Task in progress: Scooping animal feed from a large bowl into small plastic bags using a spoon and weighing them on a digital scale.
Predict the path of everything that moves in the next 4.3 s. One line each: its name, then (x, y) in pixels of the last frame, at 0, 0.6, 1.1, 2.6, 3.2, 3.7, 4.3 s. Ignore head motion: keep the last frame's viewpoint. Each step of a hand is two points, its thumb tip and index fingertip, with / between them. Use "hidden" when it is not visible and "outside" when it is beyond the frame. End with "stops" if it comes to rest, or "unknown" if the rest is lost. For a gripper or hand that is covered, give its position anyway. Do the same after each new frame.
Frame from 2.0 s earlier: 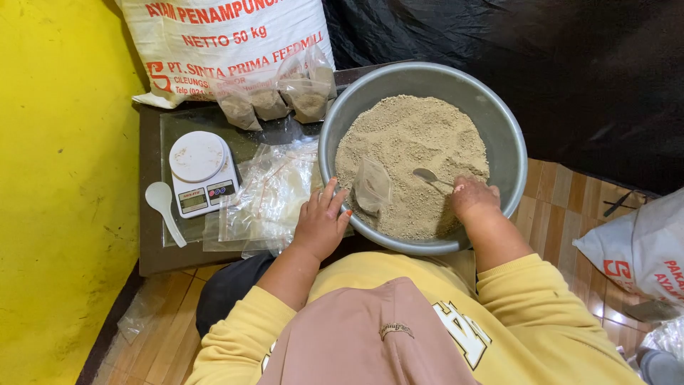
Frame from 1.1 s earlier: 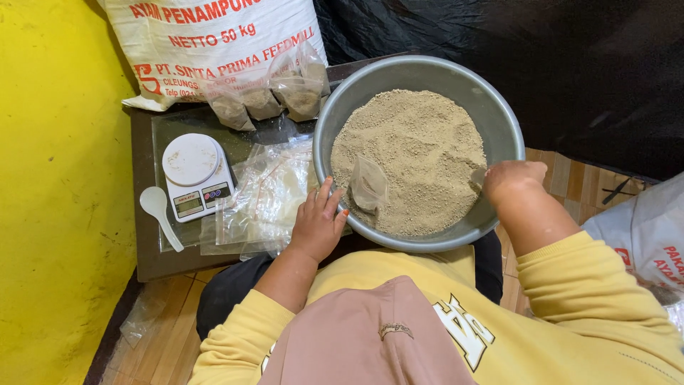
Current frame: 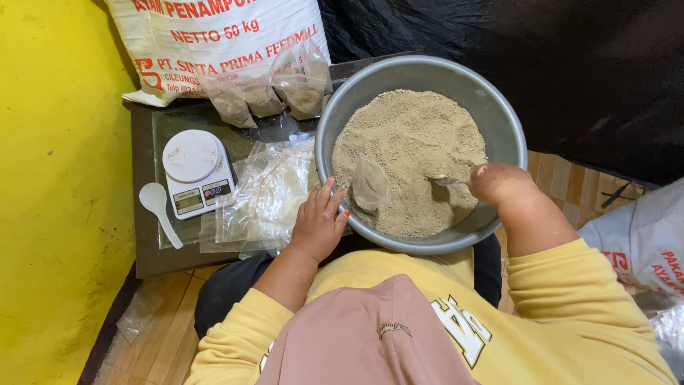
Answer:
metal spoon: (451, 181) (441, 178) (437, 172) (389, 180) (380, 191) (384, 190) (384, 170)
left hand: (347, 213)/(342, 193) (348, 213)/(343, 194) (348, 214)/(343, 194) (347, 212)/(341, 193) (355, 198)/(369, 183) (357, 186)/(358, 186) (357, 189)/(357, 188)
right hand: (484, 182)/(488, 186) (451, 188)/(457, 191) (445, 182)/(450, 189) (416, 204)/(416, 201) (404, 210)/(400, 207) (414, 195)/(406, 196) (418, 188)/(413, 187)

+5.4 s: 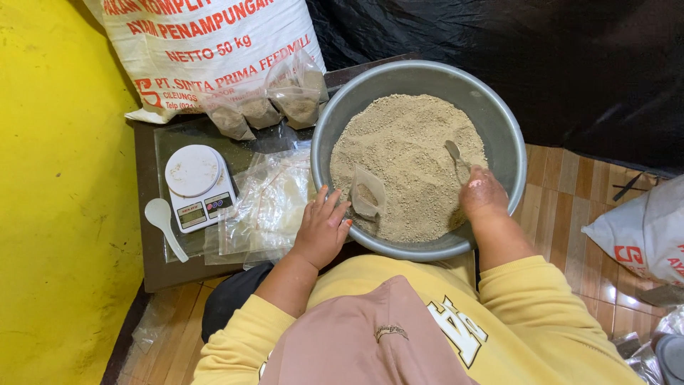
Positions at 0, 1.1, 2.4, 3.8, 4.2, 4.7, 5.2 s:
metal spoon: (458, 157) (435, 165) (378, 187) (420, 184) (413, 175) (417, 173) (400, 188)
left hand: (350, 221)/(348, 204) (351, 220)/(349, 205) (350, 220)/(349, 205) (351, 220)/(349, 206) (352, 222)/(350, 207) (344, 209)/(346, 196) (357, 197)/(358, 193)
right hand: (469, 185)/(471, 181) (450, 178)/(447, 172) (393, 196)/(398, 203) (432, 199)/(436, 199) (425, 187)/(425, 189) (436, 189)/(438, 194) (428, 201)/(423, 199)

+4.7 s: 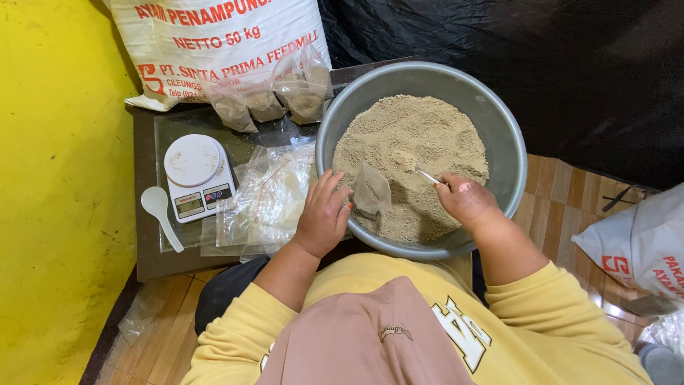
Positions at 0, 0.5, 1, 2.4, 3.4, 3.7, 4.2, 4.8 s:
metal spoon: (420, 171) (405, 185) (386, 190) (428, 181) (424, 170) (401, 185) (406, 175) (463, 163)
left hand: (348, 203)/(350, 191) (361, 192)/(362, 187) (360, 192)/(359, 191) (349, 205)/(343, 188) stops
right hand: (439, 188)/(440, 193) (432, 199)/(426, 196) (419, 200)/(417, 195) (441, 194)/(445, 199) (445, 194)/(443, 193) (425, 206)/(423, 200) (434, 202)/(430, 196) (472, 190)/(476, 185)

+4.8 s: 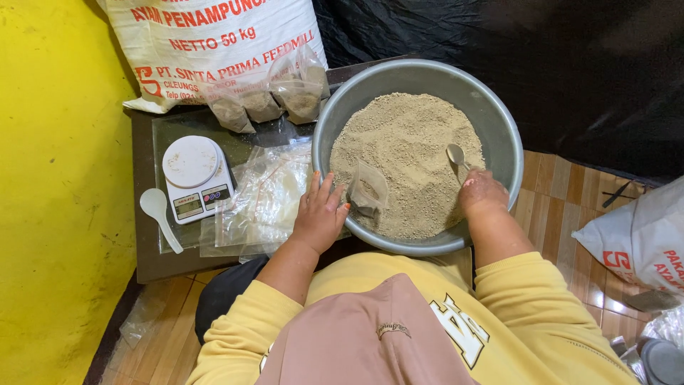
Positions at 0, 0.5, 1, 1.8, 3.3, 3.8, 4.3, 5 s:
metal spoon: (461, 160) (436, 183) (426, 174) (393, 183) (369, 197) (377, 198) (381, 187) (372, 192)
left hand: (348, 206)/(342, 188) (348, 206)/(343, 189) (348, 206)/(342, 189) (347, 205)/(341, 188) (346, 201)/(351, 180) (356, 198)/(355, 198) (360, 194)/(364, 193) (346, 201)/(346, 198)
right hand: (470, 187)/(474, 183) (450, 197)/(443, 196) (443, 196)/(437, 192) (419, 207)/(414, 194) (393, 197)/(390, 198) (395, 198)/(391, 198) (395, 193)/(395, 193) (388, 196)/(389, 202)

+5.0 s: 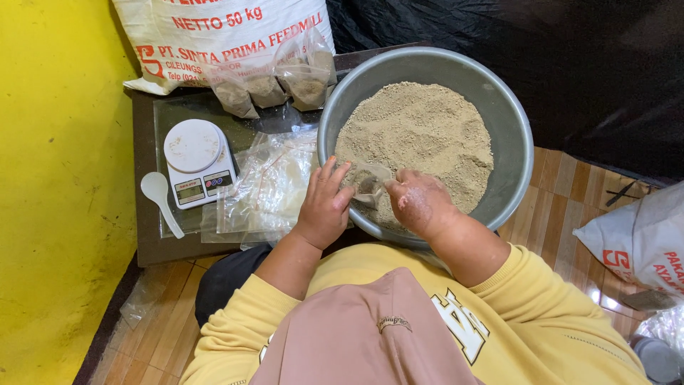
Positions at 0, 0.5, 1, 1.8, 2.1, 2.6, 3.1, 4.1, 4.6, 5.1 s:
metal spoon: (378, 185) (382, 181) (449, 151) (454, 151) (470, 118) (452, 143) (445, 138) (481, 124) (477, 121) (474, 127)
left hand: (352, 194)/(352, 191) (356, 195)/(356, 195) (358, 198)/(358, 196) (337, 196)/(337, 175) (352, 200)/(347, 190) (349, 202)/(346, 190) stops
right hand: (395, 190)/(396, 196) (407, 189)/(399, 190) (480, 169)/(473, 164) (476, 170)/(473, 164) (480, 143)/(484, 142) (458, 154)/(461, 155) (452, 154)/(455, 161) (489, 147)/(490, 144) (484, 144)/(486, 141) (480, 149)/(483, 147)

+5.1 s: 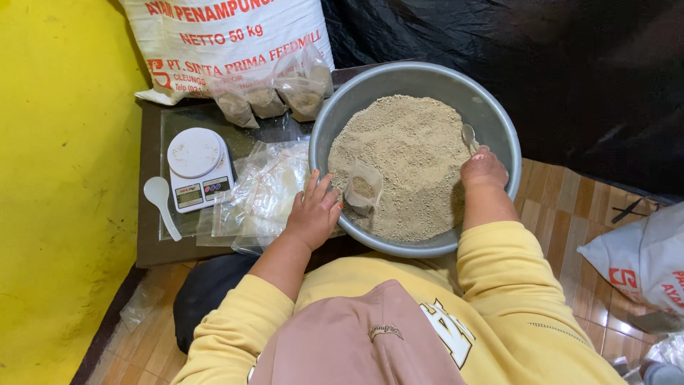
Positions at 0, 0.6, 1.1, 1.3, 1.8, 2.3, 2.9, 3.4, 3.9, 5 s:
metal spoon: (470, 139) (454, 152) (443, 165) (433, 170) (392, 185) (378, 186) (371, 186) (368, 179) (436, 162) (417, 137)
left hand: (339, 206)/(337, 195) (342, 206)/(339, 195) (341, 202)/(337, 193) (339, 201)/(336, 192) (340, 202)/(338, 192) (343, 199)/(341, 179) (349, 192)/(347, 192) (345, 197)/(342, 196) (362, 199)/(359, 195) (334, 162)/(336, 148)
right hand: (475, 161)/(480, 159) (459, 165)/(460, 167) (451, 182)/(448, 180) (449, 191)/(444, 188) (414, 203)/(411, 198) (407, 197)/(403, 196) (395, 186)/(393, 190) (392, 185)/(388, 184) (466, 180)/(459, 172) (437, 146)/(436, 150)

